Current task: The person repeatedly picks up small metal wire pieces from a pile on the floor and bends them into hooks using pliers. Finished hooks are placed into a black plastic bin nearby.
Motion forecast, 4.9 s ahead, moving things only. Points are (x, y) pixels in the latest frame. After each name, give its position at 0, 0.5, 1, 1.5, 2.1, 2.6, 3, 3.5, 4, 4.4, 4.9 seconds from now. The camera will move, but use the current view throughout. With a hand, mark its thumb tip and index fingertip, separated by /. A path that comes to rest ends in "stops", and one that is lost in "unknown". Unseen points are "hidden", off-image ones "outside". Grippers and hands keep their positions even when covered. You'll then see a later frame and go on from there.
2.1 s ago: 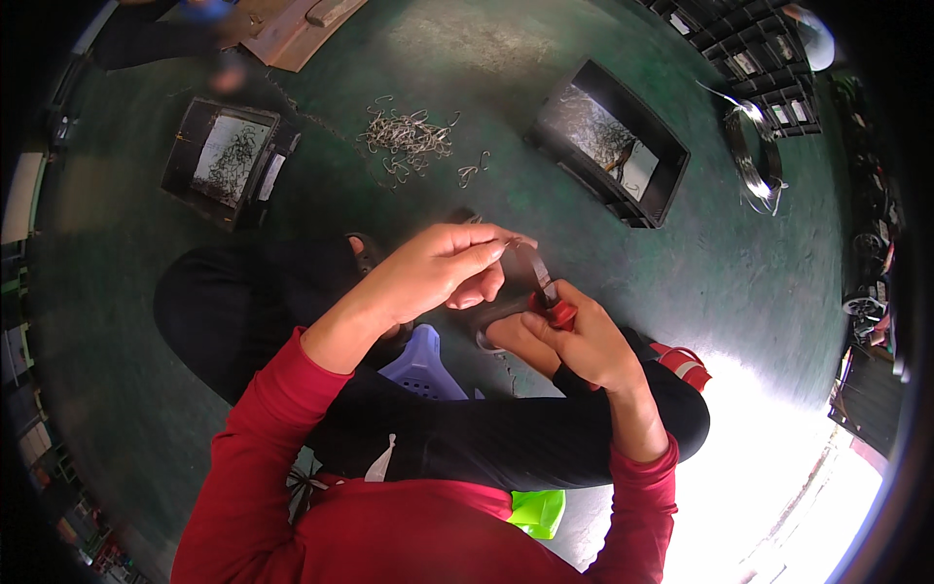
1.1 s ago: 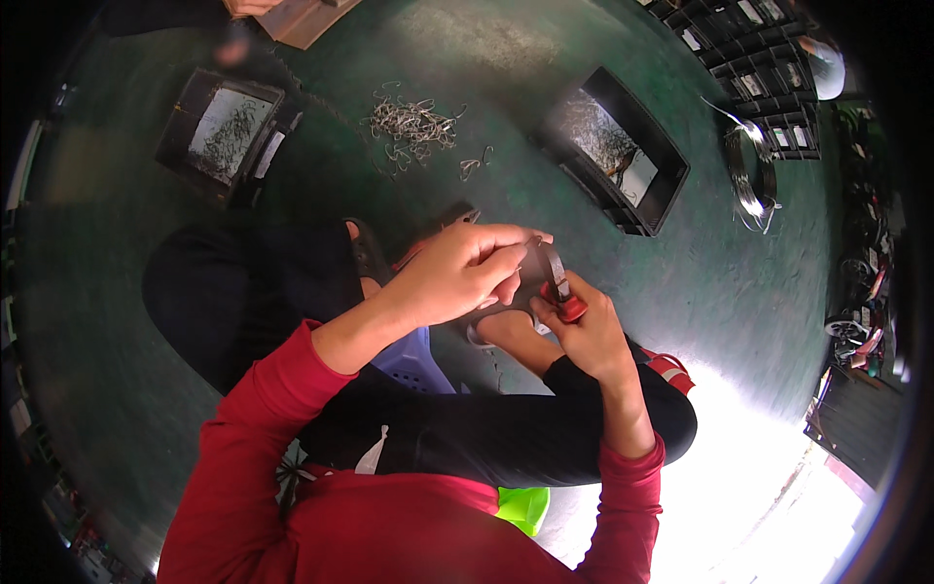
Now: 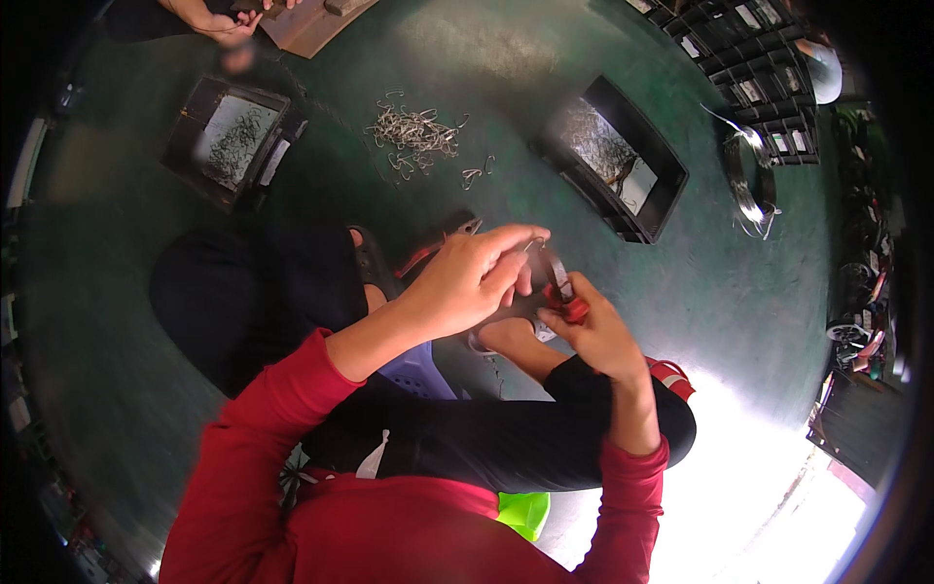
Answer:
red-handled cutting pliers: (566, 295) (595, 325) (577, 340) (582, 328) (587, 280) (580, 281) (577, 279) (574, 282) (584, 275) (583, 275) (566, 289)
small metal wire hook: (489, 162) (494, 166) (497, 168) (499, 170) (568, 202) (557, 208) (532, 199) (537, 208) (539, 212) (537, 215) (527, 218)
left hand: (521, 258)/(542, 240) (611, 145)/(602, 129) (470, 162)/(465, 162) (512, 161)/(507, 164) (581, 201)/(590, 195) (570, 208)/(581, 200) (554, 184)/(545, 200) (546, 210)/(512, 252) (545, 208)/(511, 255) (538, 216)/(515, 247) (532, 222)/(546, 230)
right hand: (542, 313)/(556, 294) (607, 342)/(617, 325) (592, 348)/(600, 334) (598, 342)/(602, 321) (569, 293)/(578, 287) (561, 295)/(571, 289) (559, 292)/(569, 289) (576, 294)/(589, 281) (588, 296)/(605, 269) (588, 299)/(598, 273) (550, 307)/(561, 292)

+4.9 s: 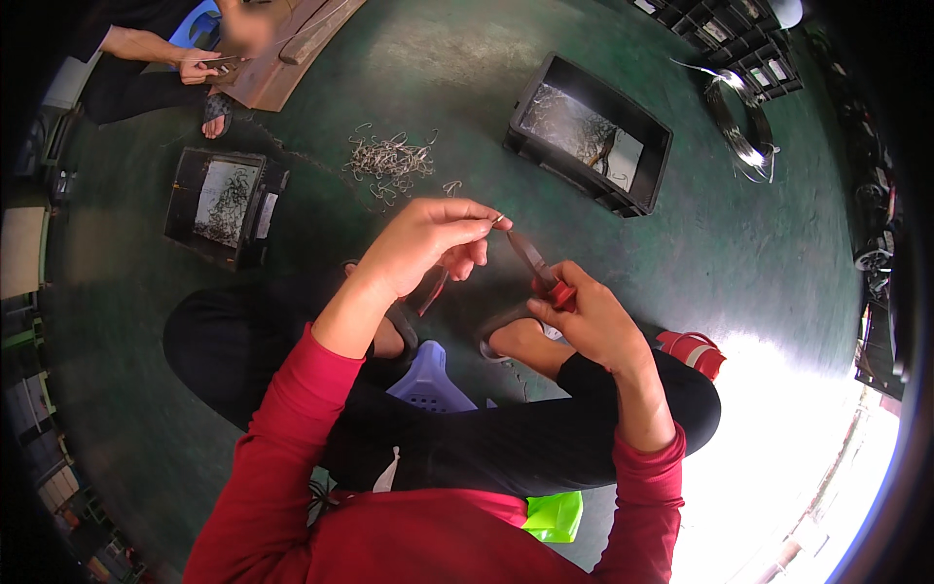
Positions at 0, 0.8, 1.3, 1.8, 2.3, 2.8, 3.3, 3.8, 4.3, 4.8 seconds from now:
red-handled cutting pliers: (549, 282) (555, 283) (559, 277) (557, 285) (563, 284) (557, 272) (517, 299) (549, 279) (543, 285) (546, 291)
small metal wire hook: (498, 219) (513, 235) (515, 225) (518, 239) (524, 238) (503, 210) (493, 206) (494, 221) (510, 224) (513, 233)
left hand: (487, 224)/(507, 228) (498, 245)/(520, 245) (493, 229)/(514, 225) (500, 244)/(518, 247) (501, 251)/(519, 253) (494, 221)/(510, 227) (485, 200)/(512, 199) (470, 184)/(497, 181) (502, 228)/(528, 228) (501, 234)/(529, 237)
right hand: (534, 304)/(546, 286) (535, 292)/(553, 284) (534, 285)/(553, 281) (527, 295)/(546, 290) (536, 284)/(558, 280) (534, 288)/(549, 277) (499, 316)/(477, 327) (522, 300)/(538, 294) (517, 312)/(524, 304) (515, 314)/(529, 307)

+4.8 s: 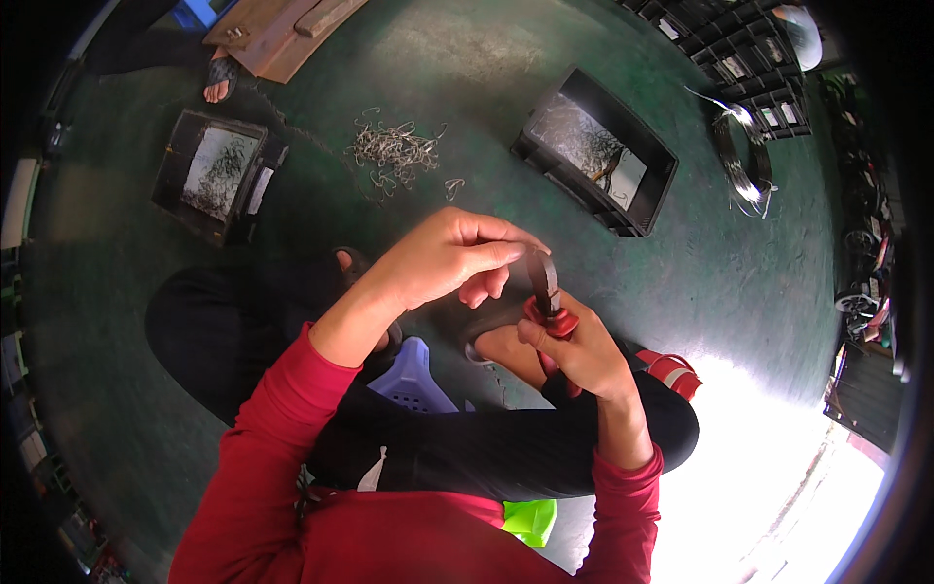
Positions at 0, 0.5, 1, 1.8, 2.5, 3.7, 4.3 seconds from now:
red-handled cutting pliers: (550, 307) (566, 307) (569, 307) (574, 307) (580, 332) (552, 334) (563, 273)
small metal wire hook: (527, 247) (541, 256) (547, 259) (549, 257) hidden hidden hidden
small metal wire hook: hidden hidden hidden hidden hidden (463, 175) (427, 152)
left hand: (518, 247)/(544, 253) (522, 260)/(550, 259) (524, 267)/(554, 258) (532, 272)/(563, 245) (476, 137)/(473, 133) (455, 172)/(456, 175) (428, 135)/(439, 139)
right hand: (518, 327)/(531, 321) (532, 315)/(551, 312) (537, 306)/(559, 300) (547, 321)/(561, 309) (595, 348)/(599, 327) (521, 340)/(579, 321) (561, 305)/(570, 282)

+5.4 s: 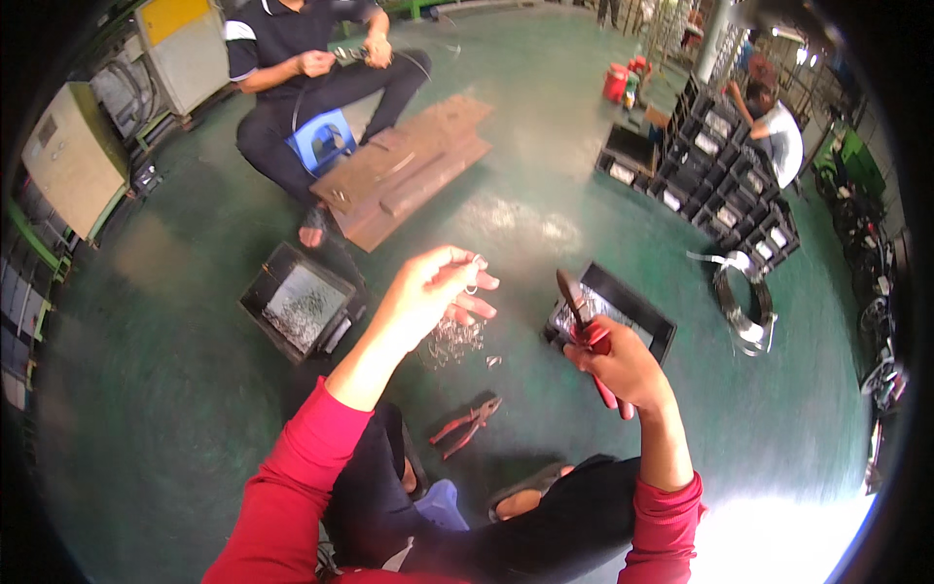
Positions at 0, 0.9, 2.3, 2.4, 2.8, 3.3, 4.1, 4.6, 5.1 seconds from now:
red-handled cutting pliers: (588, 331) (539, 381) (550, 387) (557, 389) (570, 379) (578, 380) (559, 371) (530, 396) (548, 385)
small metal wire hook: (474, 274) (507, 326) (521, 339) (524, 343) (540, 339) (550, 343) (524, 321) (515, 311) (525, 318)
left hand: (475, 265)/(482, 269) (500, 321)/(512, 317) (513, 337)/(532, 341) (513, 343)/(533, 346) (521, 346)/(535, 338) (532, 349)/(536, 343) (515, 327)/(520, 332) (511, 310)/(515, 304) (513, 318)/(524, 304)
right hand: (576, 360)/(585, 346) (525, 395)/(527, 388) (531, 403)/(539, 402) (532, 403)/(542, 399) (543, 384)/(561, 383) (553, 378)/(568, 376) (539, 387)/(553, 375) (515, 402)/(492, 410) (526, 394)/(517, 405)

